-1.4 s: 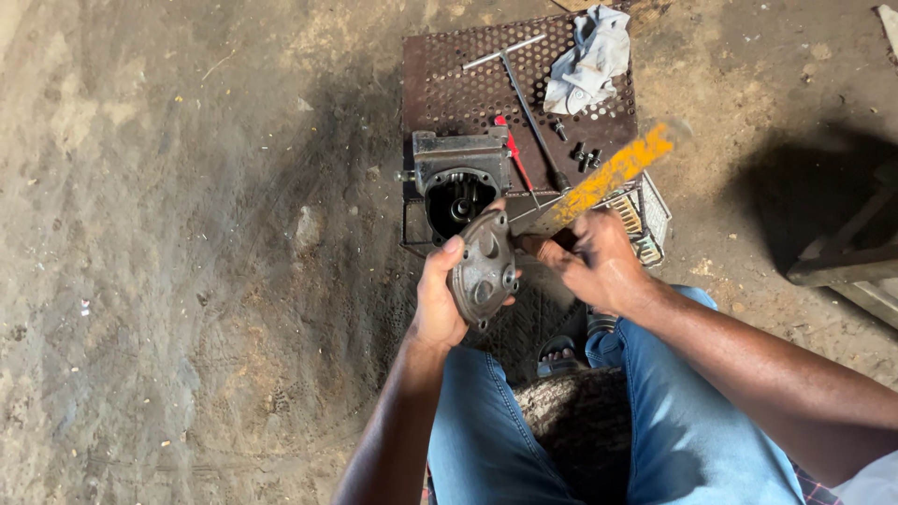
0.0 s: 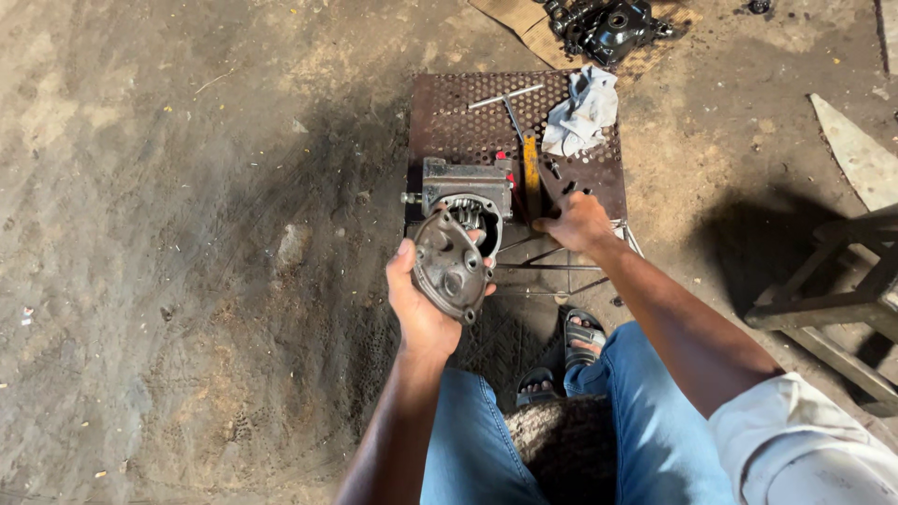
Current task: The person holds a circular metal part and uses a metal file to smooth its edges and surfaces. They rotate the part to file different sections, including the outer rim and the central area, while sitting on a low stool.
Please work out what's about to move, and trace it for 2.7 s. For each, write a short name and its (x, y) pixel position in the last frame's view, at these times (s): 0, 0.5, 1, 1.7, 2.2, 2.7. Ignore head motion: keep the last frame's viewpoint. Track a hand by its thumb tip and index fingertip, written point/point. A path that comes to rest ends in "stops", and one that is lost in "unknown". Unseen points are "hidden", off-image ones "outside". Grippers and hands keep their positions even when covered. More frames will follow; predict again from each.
round gray metal cover plate: (449, 265) (453, 252) (462, 272) (482, 306) stops
pale blue cloth rag: (581, 111) (586, 107) (796, 51) (585, 329) (498, 312) hidden
left hand: (403, 246)/(443, 210) (404, 233)/(448, 201) (407, 255)/(466, 210) (425, 292)/(486, 230) (435, 280)/(486, 250) (432, 289)/(488, 255)
right hand: (540, 223)/(556, 220) (613, 97)/(623, 101) (832, 51)/(860, 36) (592, 246)/(587, 226) (490, 286)/(486, 275) (516, 275)/(491, 268)

